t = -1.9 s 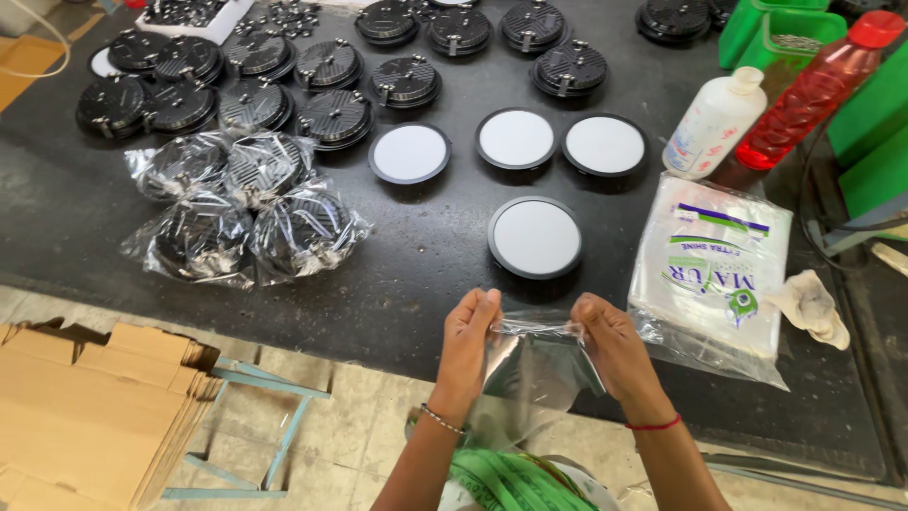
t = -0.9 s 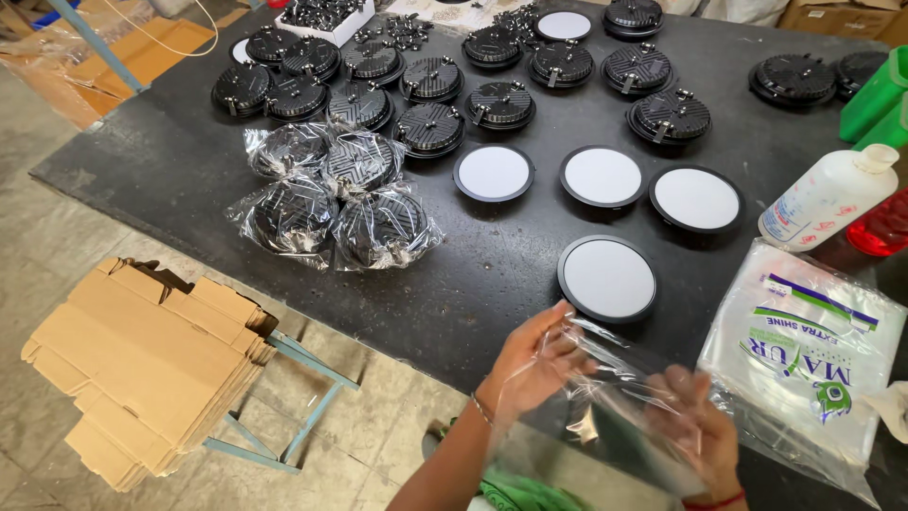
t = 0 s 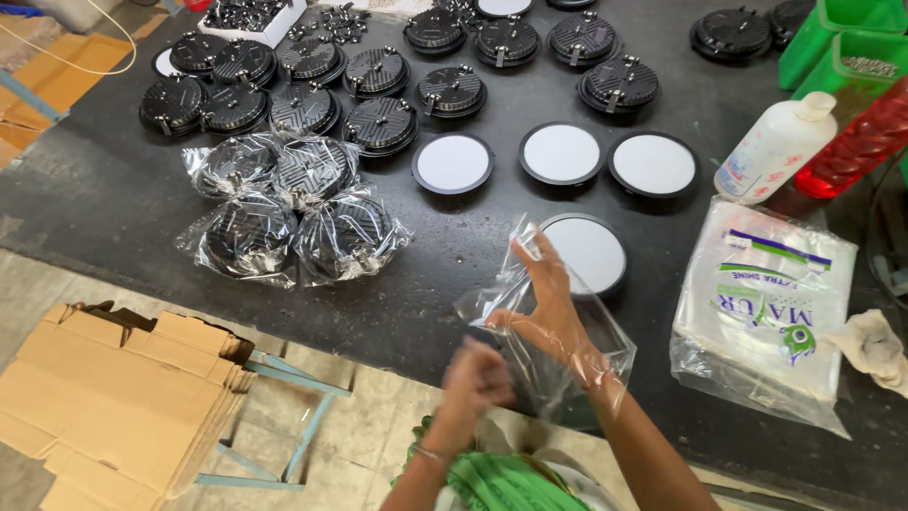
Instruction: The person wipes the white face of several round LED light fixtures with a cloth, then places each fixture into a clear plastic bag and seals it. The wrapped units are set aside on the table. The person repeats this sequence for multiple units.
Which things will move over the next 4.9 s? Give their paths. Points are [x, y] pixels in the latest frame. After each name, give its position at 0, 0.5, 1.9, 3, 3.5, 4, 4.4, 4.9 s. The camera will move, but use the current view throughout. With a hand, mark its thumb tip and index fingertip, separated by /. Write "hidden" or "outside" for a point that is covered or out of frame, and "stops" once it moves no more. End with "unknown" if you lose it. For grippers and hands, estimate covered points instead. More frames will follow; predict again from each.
clear plastic bag: [546, 324] [447, 308] [433, 302] [490, 302] [502, 297] [506, 285] [509, 276] [501, 328]
round black LED fixture with white face: [582, 254] [582, 254] [600, 229] [527, 333] [490, 303] [497, 276] [502, 270] [493, 351]
left hand: [487, 363]/[492, 360] [379, 286]/[377, 286] [504, 300]/[496, 285] [554, 336]/[550, 308] [547, 372]/[543, 325] [488, 361]/[499, 300] [522, 304]/[537, 294] [475, 274]/[477, 277]
right hand: [486, 325]/[512, 244] [484, 373]/[506, 288] [628, 259]/[624, 244] [555, 373]/[552, 352] [534, 341]/[520, 329] [519, 320]/[518, 323] [616, 339]/[614, 331] [532, 312]/[516, 314]

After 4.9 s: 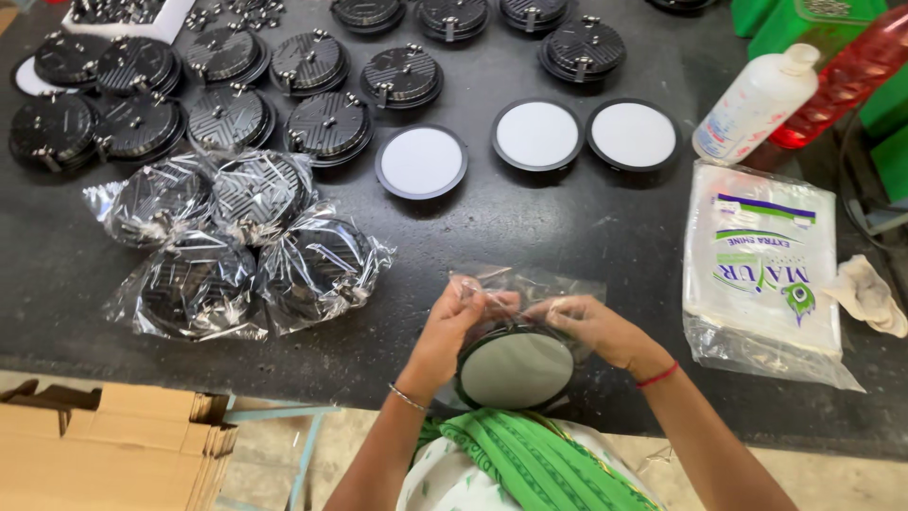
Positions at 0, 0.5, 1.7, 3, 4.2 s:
clear plastic bag: [518, 341] [532, 347] [542, 353] [451, 248] [241, 209]
round black LED fixture with white face: [515, 369] [526, 365] [539, 365] [447, 250] [239, 212]
left hand: [482, 290]/[483, 291] [509, 284]/[508, 281] [537, 318]/[535, 283] [312, 299]/[286, 282] unknown
right hand: [546, 318]/[526, 319] [542, 323]/[525, 316] [543, 313]/[531, 311] [516, 208]/[513, 200] [561, 327]/[562, 318]

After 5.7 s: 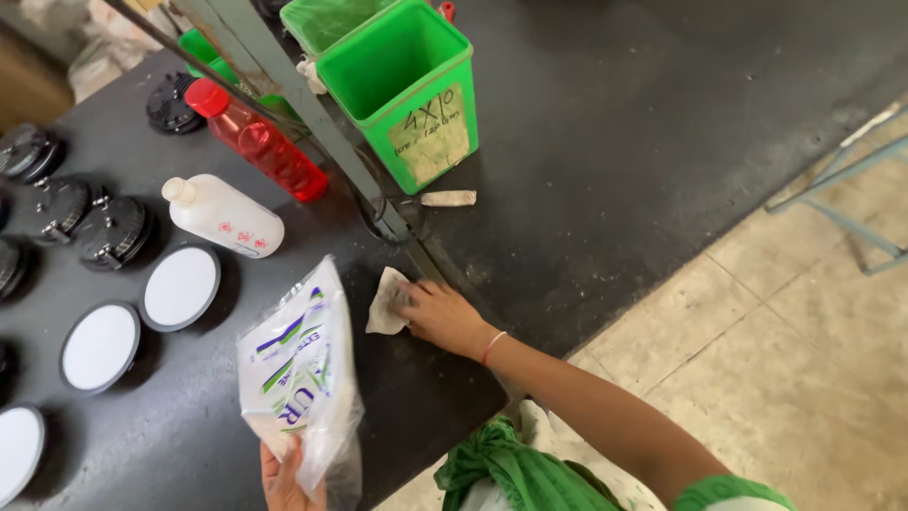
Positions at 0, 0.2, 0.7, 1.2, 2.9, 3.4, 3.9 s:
Mayur printed pack of plastic bags: [301, 372] [344, 361] [481, 276] [490, 256] stops
off-white wiping cloth: [387, 302] [425, 274] [508, 163] [355, 275] [370, 266] stops
white sack with orange print: hidden hidden hidden hidden [754, 203] [721, 369] [619, 472]
left hand: [295, 442]/[280, 410] [333, 433]/[323, 403] [425, 310]/[417, 286] [318, 329]/[299, 318] [623, 449]/[595, 436] outside outside
right hand: [417, 324]/[396, 302] [453, 276]/[437, 265] [542, 188]/[527, 161] [372, 314]/[347, 294] [756, 198]/[758, 203] [734, 309]/[750, 329] [515, 420]/[518, 406]

